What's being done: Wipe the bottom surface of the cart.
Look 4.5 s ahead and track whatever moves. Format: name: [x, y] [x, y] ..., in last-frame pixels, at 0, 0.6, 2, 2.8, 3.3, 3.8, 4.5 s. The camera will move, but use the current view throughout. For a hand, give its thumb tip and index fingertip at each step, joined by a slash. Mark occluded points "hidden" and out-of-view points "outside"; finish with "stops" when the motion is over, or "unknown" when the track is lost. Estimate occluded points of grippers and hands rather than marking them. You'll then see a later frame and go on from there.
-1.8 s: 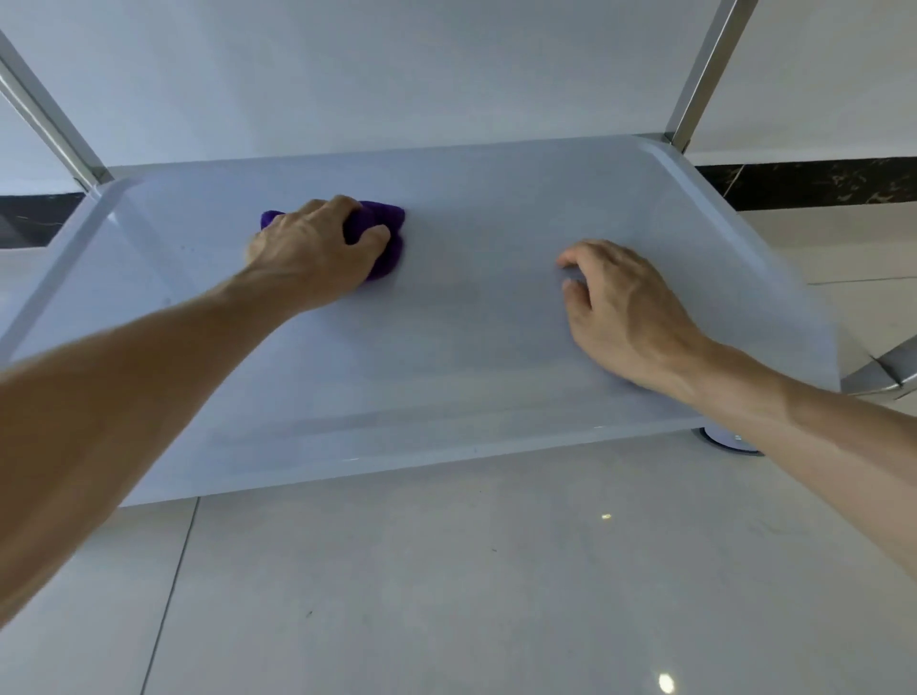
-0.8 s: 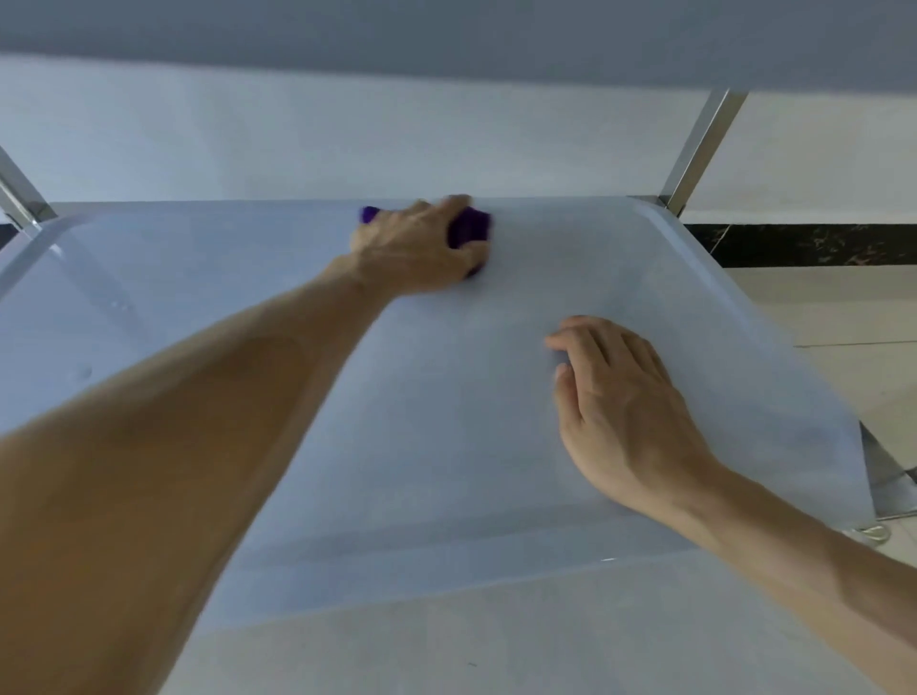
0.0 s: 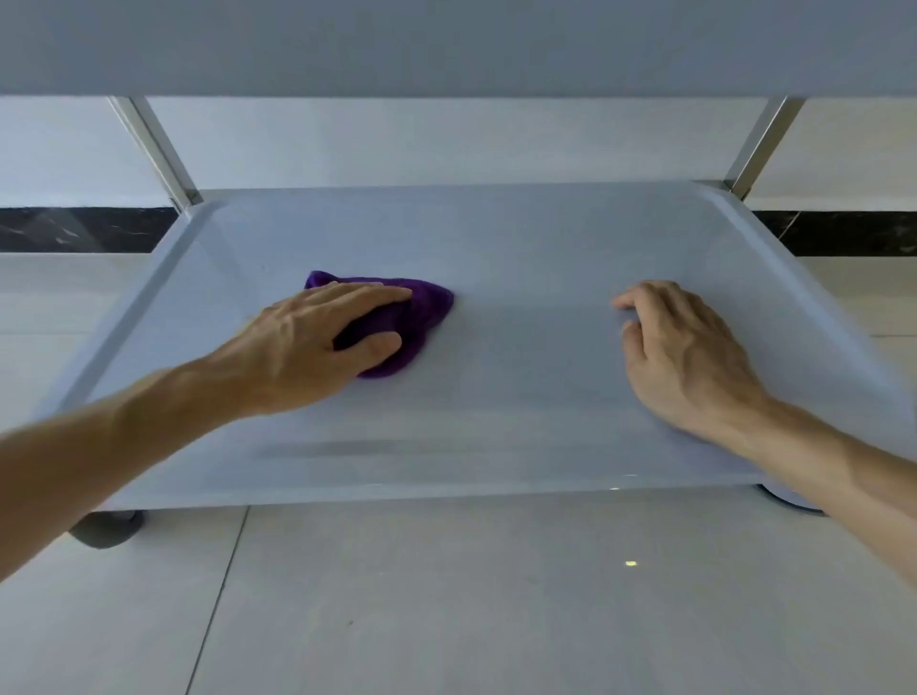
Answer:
purple cleaning cloth: [390, 321] [391, 445] [403, 412] [348, 307] [490, 294] [329, 210] [492, 419]
left hand: [394, 330]/[406, 286] [390, 505]/[399, 421] [397, 444]/[396, 374] [356, 318]/[351, 281] [508, 317]/[501, 271] [351, 210]/[329, 199] [493, 362]/[494, 329]
right hand: [639, 331]/[626, 316] [495, 358]/[482, 315] [531, 360]/[527, 330] [534, 369]/[527, 333] [534, 361]/[527, 329] [532, 359]/[523, 332] [557, 319]/[540, 313]

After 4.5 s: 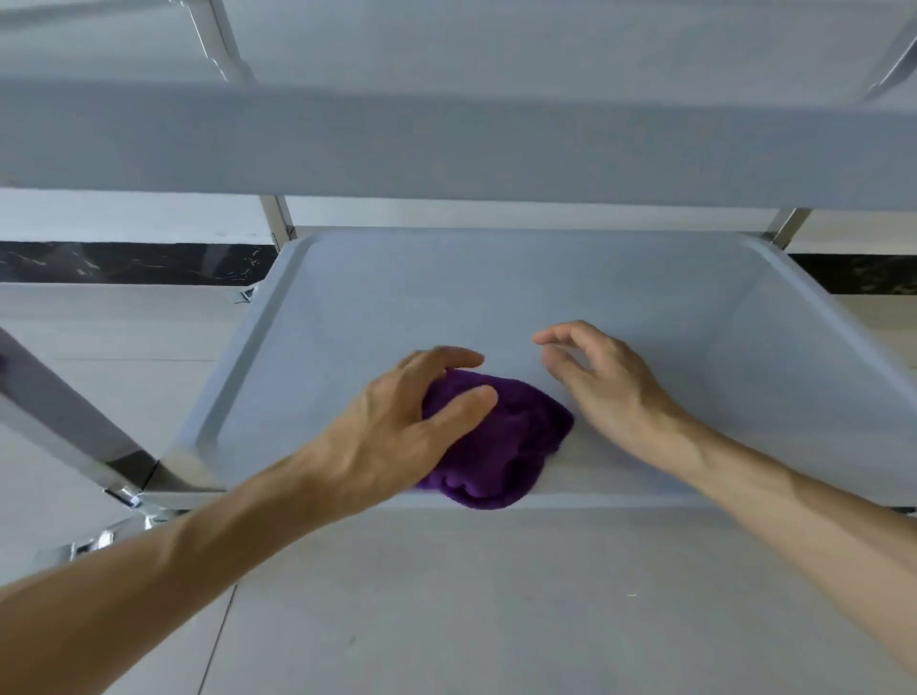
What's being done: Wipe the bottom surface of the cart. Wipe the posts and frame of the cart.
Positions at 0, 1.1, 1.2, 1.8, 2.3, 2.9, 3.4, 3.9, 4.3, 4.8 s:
purple cleaning cloth: [490, 437] [581, 470] [540, 493] [627, 348] [514, 428] outside outside [46, 441] [41, 352] [164, 497]
left hand: [491, 386]/[492, 359] [439, 453]/[452, 420] [461, 495]/[462, 435] [448, 414]/[448, 368] [479, 455]/[467, 350] outside outside [85, 435]/[4, 427] [99, 359]/outside [168, 453]/[101, 449]
right hand: [546, 350]/[531, 345] [555, 546]/[541, 434] [524, 557]/[505, 462] [591, 356]/[620, 331] [479, 443]/[500, 369] [399, 474]/[399, 429] [318, 496]/[319, 460] [356, 471]/[352, 436] [354, 460]/[347, 422] [350, 468]/[333, 406]

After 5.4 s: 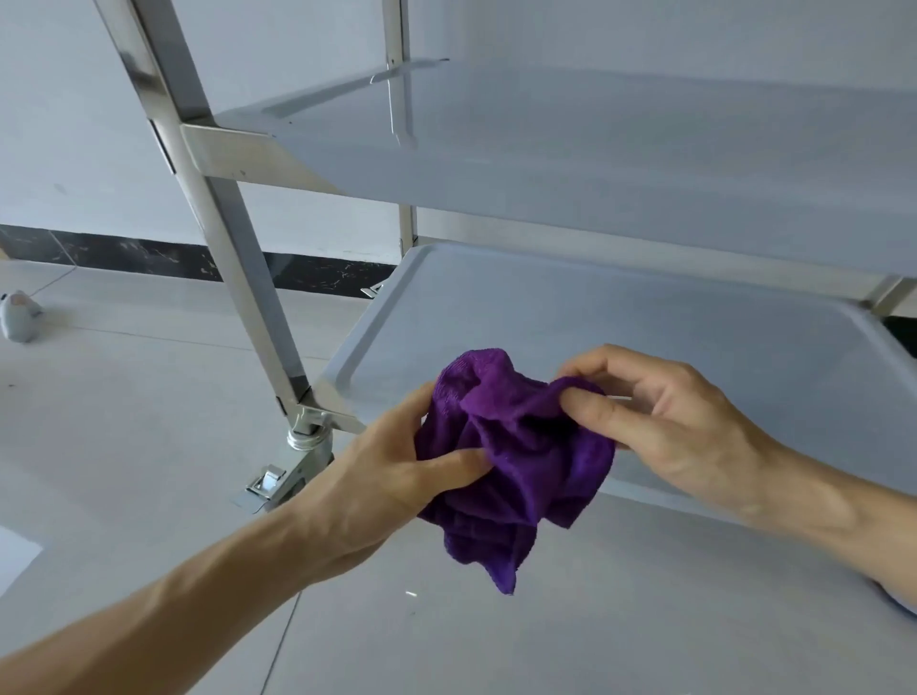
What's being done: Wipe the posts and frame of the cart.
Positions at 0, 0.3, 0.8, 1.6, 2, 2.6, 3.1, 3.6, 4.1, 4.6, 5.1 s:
purple cleaning cloth: [509, 451] [543, 451] [564, 424] hidden hidden hidden hidden hidden hidden hidden hidden
three-tier steel cart: [587, 201] [587, 201] [587, 201] [587, 201] [587, 201] outside hidden hidden hidden hidden hidden
left hand: [499, 466]/[498, 412] [508, 475]/[521, 419] [538, 426]/[553, 394] unknown
right hand: [562, 399]/[547, 397] [616, 371]/[593, 370] [626, 410]/[602, 339] unknown

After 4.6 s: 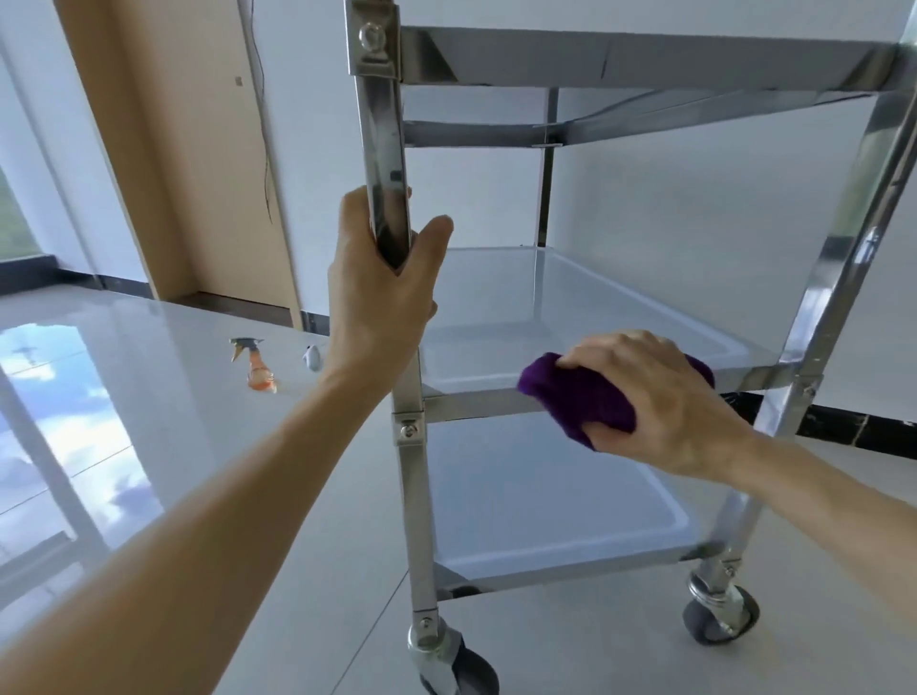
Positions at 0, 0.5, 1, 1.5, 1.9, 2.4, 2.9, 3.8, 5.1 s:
purple cleaning cloth: [585, 396] [499, 396] [540, 390] [663, 378] [665, 331] [450, 76] [692, 89] [712, 105] [760, 245]
three-tier steel cart: [552, 322] [546, 317] [553, 313] [531, 318] [528, 306] stops
left hand: [438, 218]/[405, 205] [419, 224]/[373, 176] [417, 226]/[372, 172] [419, 226]/[387, 181] [432, 186]/[386, 144] [364, 119]/[374, 76] [352, 133]/[354, 87] [297, 63]/outside [684, 120]/[741, 34]
right hand: [583, 433]/[561, 364] [486, 425]/[476, 362] [521, 421]/[513, 355] [656, 408]/[641, 344] [660, 346]/[654, 279] [440, 81]/outside [666, 130]/[679, 41] [691, 134]/[726, 19] [740, 219]/[798, 158]

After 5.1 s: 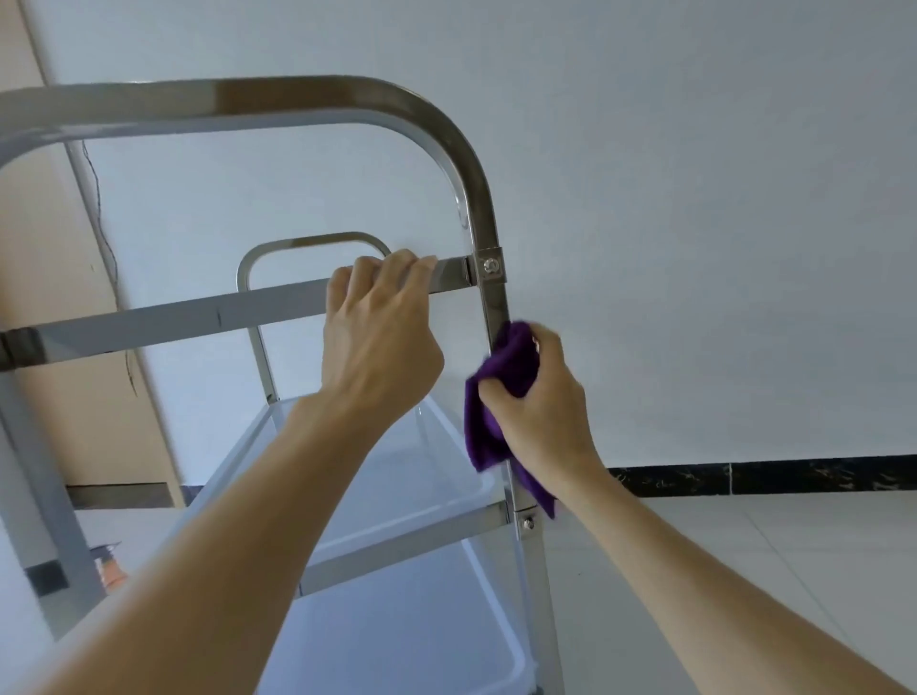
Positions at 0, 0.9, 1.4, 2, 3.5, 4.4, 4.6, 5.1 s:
purple cleaning cloth: [504, 401] [518, 555] [524, 580] outside outside outside outside outside
left hand: [397, 323]/[425, 252] [396, 583]/[416, 521] [394, 584]/[412, 526] [396, 577]/[414, 512] outside outside outside outside
right hand: [482, 382]/[508, 328] [504, 538]/[523, 488] [505, 558]/[519, 511] outside/[552, 664] outside outside outside outside

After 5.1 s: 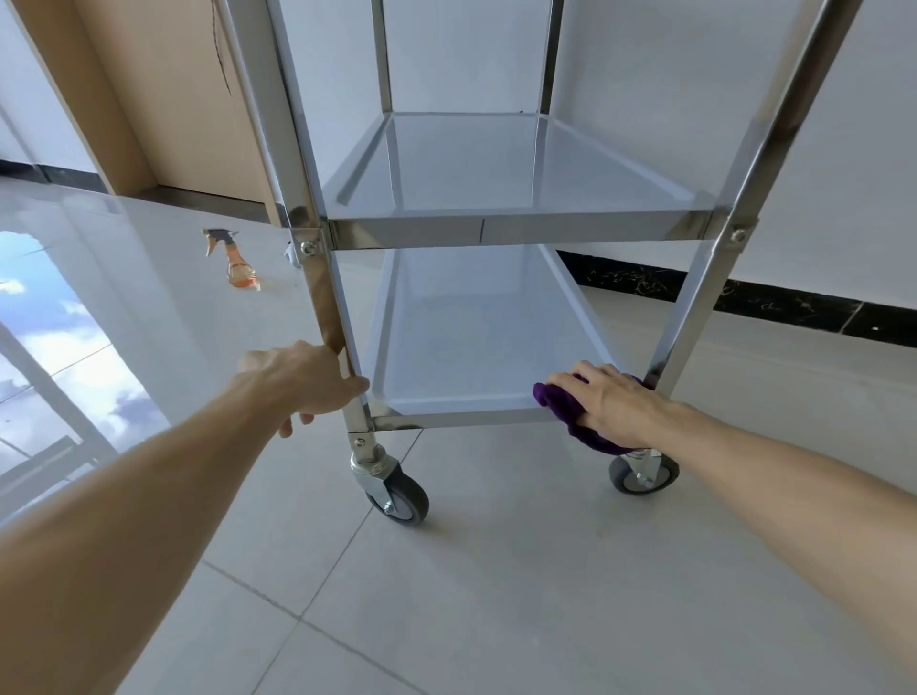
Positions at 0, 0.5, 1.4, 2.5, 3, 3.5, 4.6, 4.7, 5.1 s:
purple cleaning cloth: [580, 410] [728, 312] [769, 268] [438, 223] [475, 231] [534, 231] [680, 265] [703, 262] [616, 204]
three-tier steel cart: [494, 172] [494, 172] [494, 172] [324, 158] [370, 163] [457, 157] [715, 177] [747, 163] [776, 178]
left hand: [365, 379]/[320, 402] [581, 228]/[568, 247] [738, 125]/[733, 92] outside/[179, 129] outside/[222, 139] outside/[278, 142] outside/[456, 106] outside/[469, 102] [415, 15]/[455, 81]
right hand: [573, 408]/[550, 380] [701, 317]/[687, 236] [746, 254]/[745, 192] [405, 232]/[387, 194] [449, 249]/[430, 209] [503, 257]/[497, 221] [665, 280]/[666, 226] [667, 266]/[668, 194] [581, 217]/[621, 103]

